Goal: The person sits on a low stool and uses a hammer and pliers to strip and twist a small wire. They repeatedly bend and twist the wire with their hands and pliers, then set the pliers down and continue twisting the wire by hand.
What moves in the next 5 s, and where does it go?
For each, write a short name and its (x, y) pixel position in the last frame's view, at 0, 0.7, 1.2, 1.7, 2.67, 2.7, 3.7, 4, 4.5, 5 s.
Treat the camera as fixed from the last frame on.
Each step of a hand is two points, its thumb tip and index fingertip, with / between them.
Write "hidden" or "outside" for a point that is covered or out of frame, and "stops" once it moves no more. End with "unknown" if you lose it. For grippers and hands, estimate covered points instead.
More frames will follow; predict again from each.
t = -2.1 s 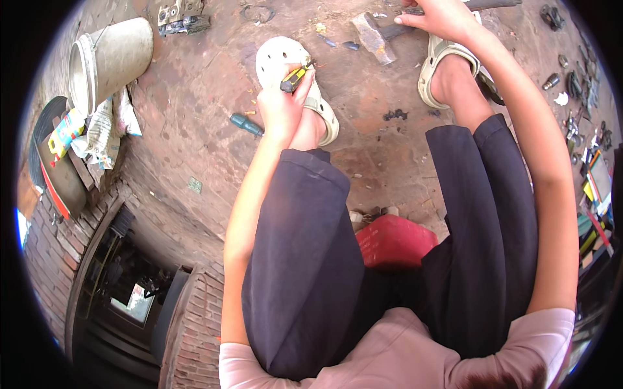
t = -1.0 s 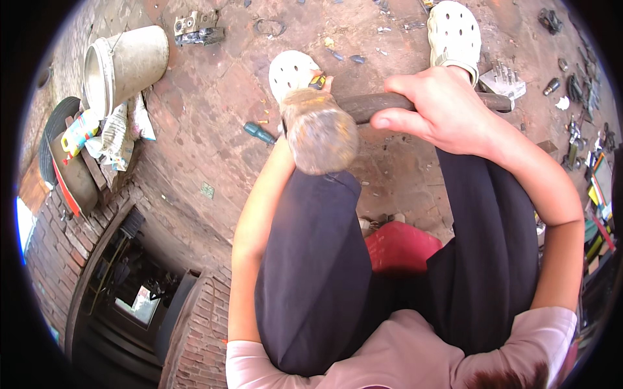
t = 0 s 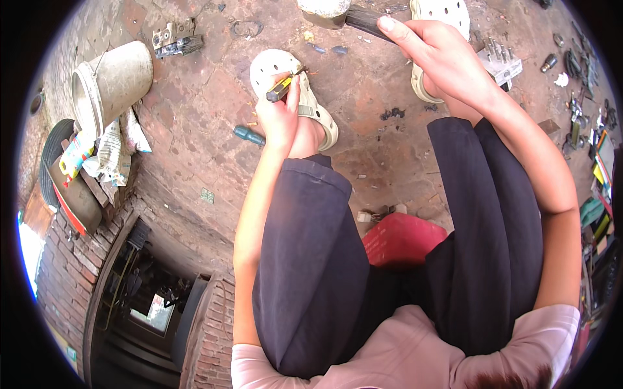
hammer with dark wooden handle: (364, 20) (335, 49) (340, 76) (366, 28) (377, 36) (365, 27) (384, 28) stops
yellow and black screwdriver: (284, 86) (294, 88) (288, 86) (281, 84) (274, 113) (274, 113) (284, 115) stops
small copper wire coil piece: hidden hidden hidden hidden (299, 78) (299, 78) (315, 65) (306, 63) (315, 63) (306, 66)
left hand: (296, 80)/(288, 75) (305, 79)/(296, 72) (292, 84)/(288, 76) (295, 80)/(288, 77) (282, 108)/(277, 100) (282, 108)/(276, 100) (295, 110)/(284, 98) (295, 115)/(286, 103) stops
right hand: (381, 25)/(419, 54) (355, 58)/(397, 67) (352, 77)/(398, 94) (384, 29)/(423, 65) (385, 40)/(387, 19) (377, 40)/(376, 18) (321, 64)/(318, 61) (308, 64)/(306, 61) (318, 67)/(319, 60) (308, 64)/(309, 62)

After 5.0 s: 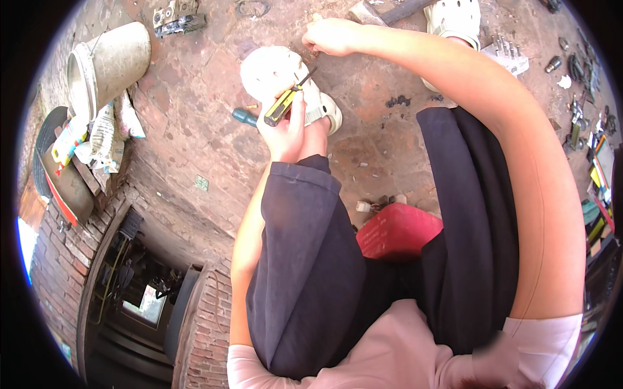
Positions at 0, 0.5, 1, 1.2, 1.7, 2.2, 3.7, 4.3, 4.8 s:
yellow and black screwdriver: (288, 99) (277, 88) (276, 91) (274, 89) (292, 78) (299, 80) (304, 79) (310, 84) (309, 83)
left hand: (300, 97)/(291, 85) (289, 85)/(281, 77) (283, 85)/(277, 76) (286, 86)/(277, 79) (304, 77)/(297, 66) (309, 79)/(306, 66) (313, 81)/(316, 68) stops
right hand: (314, 48)/(314, 46) (309, 38)/(305, 33) (318, 54)/(315, 45) stops

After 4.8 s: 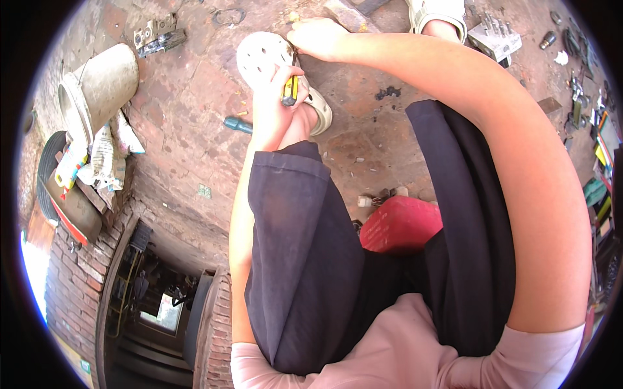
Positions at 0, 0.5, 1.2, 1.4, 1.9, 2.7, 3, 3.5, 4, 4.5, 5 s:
hammer with dark wooden handle: (373, 5) (373, 5) (376, 5) (372, 4) (362, 76) (329, 113) (312, 127) (383, 1) (333, 78) (354, 45) outside
yellow and black screwdriver: (292, 85) (284, 80) (286, 80) (285, 78) (286, 78) (287, 78) (269, 75) (272, 74) (287, 70) (253, 74) (188, 135)
left hand: (299, 85)/(301, 73) (296, 78)/(297, 71) (299, 76)/(298, 69) (300, 74)/(298, 67) (297, 77)/(298, 71) (298, 72)/(299, 63) (287, 67)/(290, 59) (286, 65)/(290, 61) (287, 69)/(293, 60) (262, 61)/(271, 59) (176, 133)/(186, 118)
right hand: (298, 44)/(298, 43) (298, 47)/(299, 44) (392, 11)/outside (384, 16)/outside (367, 98)/(399, 71) (320, 133)/(372, 107) (312, 148)/(356, 119) (386, 9)/(418, 10) (334, 102)/(371, 76) (355, 58)/(391, 44) outside

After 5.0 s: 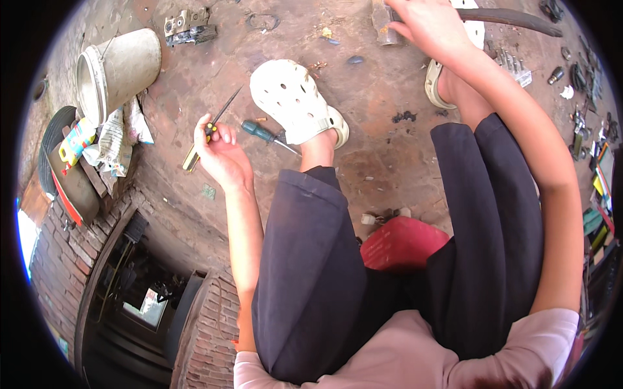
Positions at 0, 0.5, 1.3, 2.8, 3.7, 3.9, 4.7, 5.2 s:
hammer with dark wooden handle: (428, 15) (446, 8) stops
yellow and black screwdriver: (209, 131) (274, 132) (264, 110) stops
green and yellow pliers: hidden hidden hidden hidden hidden hidden (556, 241) (534, 189)
small copper wire coil piece: (318, 67) (310, 64) (308, 100) (322, 106) (309, 105) (284, 103) (181, 224) (200, 227)
left hand: (198, 127)/(209, 114) (272, 138)/(265, 122) (317, 108)/(311, 82) (330, 115)/(319, 106) (308, 114)/(297, 110) (280, 105)/(272, 101) (183, 246)/(167, 227) (205, 252)/(195, 233)
right hand: (389, 19)/(399, 6) (322, 67)/(319, 62) (328, 92)/(321, 98) (328, 109)/(330, 103) (342, 110)/(341, 95) (349, 306)/(344, 281) (538, 202)/(542, 193) (519, 185)/(524, 190)

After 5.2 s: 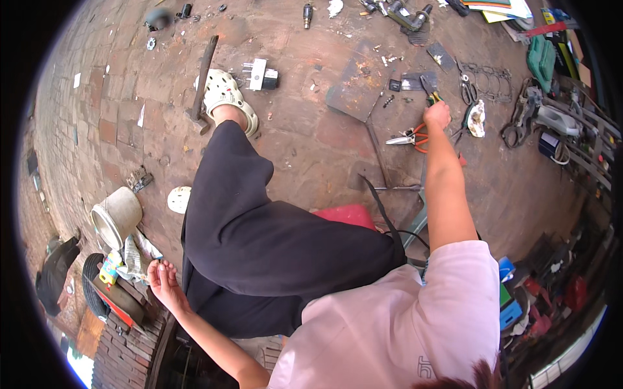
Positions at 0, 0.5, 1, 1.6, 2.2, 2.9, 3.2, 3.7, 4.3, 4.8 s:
green and yellow pliers: (432, 96) (428, 98) (414, 91) outside outside (220, 378) (225, 374) (226, 369) (224, 370) (221, 364)
small copper wire coil piece: (161, 261) hidden hidden (193, 336) (204, 365) (206, 356) (209, 357) (207, 357) (202, 355) (198, 353)
left hand: (160, 267)/(155, 260) (189, 261)/(187, 257) (191, 270)/(188, 264) (194, 336)/(188, 338) (206, 362)/(204, 371) (215, 360)/(212, 353) (217, 361)/(215, 356) (213, 362)/(218, 355) (203, 361)/(210, 351) (200, 360)/(209, 347)
right hand: (427, 108)/(438, 106) (426, 114)/(433, 113) (413, 82)/(412, 86) (276, 321)/(248, 305) (261, 355)/(258, 345) (250, 328)/(242, 333) (253, 326)/(247, 329) (256, 324)/(249, 327) (251, 329)/(246, 330) (248, 324)/(241, 326)

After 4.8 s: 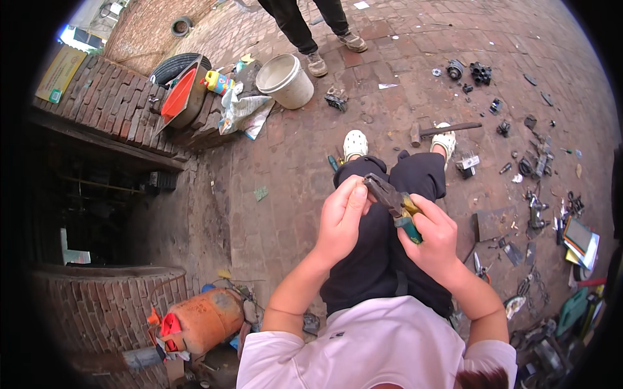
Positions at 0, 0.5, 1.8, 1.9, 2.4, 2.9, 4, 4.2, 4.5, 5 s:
green and yellow pliers: (399, 207) (398, 214) (396, 220) (396, 217) (391, 193) (431, 99) (395, 137) stops
small copper wire coil piece: (365, 183) (368, 187) hidden hidden hidden hidden (389, 151) (387, 144) (386, 136) (386, 128)
left hand: (362, 185)/(374, 194) (365, 189)/(368, 198) (299, 168)/(310, 178) (299, 167)/(309, 177) (315, 145)/(323, 155) (353, 128)/(357, 135) (390, 154)/(393, 158) (389, 146)/(391, 151) (384, 138)/(387, 141) (385, 131)/(385, 128)
right hand: (402, 227)/(412, 218) (392, 245)/(394, 237) (394, 226)/(385, 228) (394, 225)/(385, 227) (393, 216)/(384, 219) (434, 121)/(441, 126) (392, 148)/(389, 147) (391, 141)/(387, 140) (389, 134)/(387, 132) (390, 128)/(389, 124)

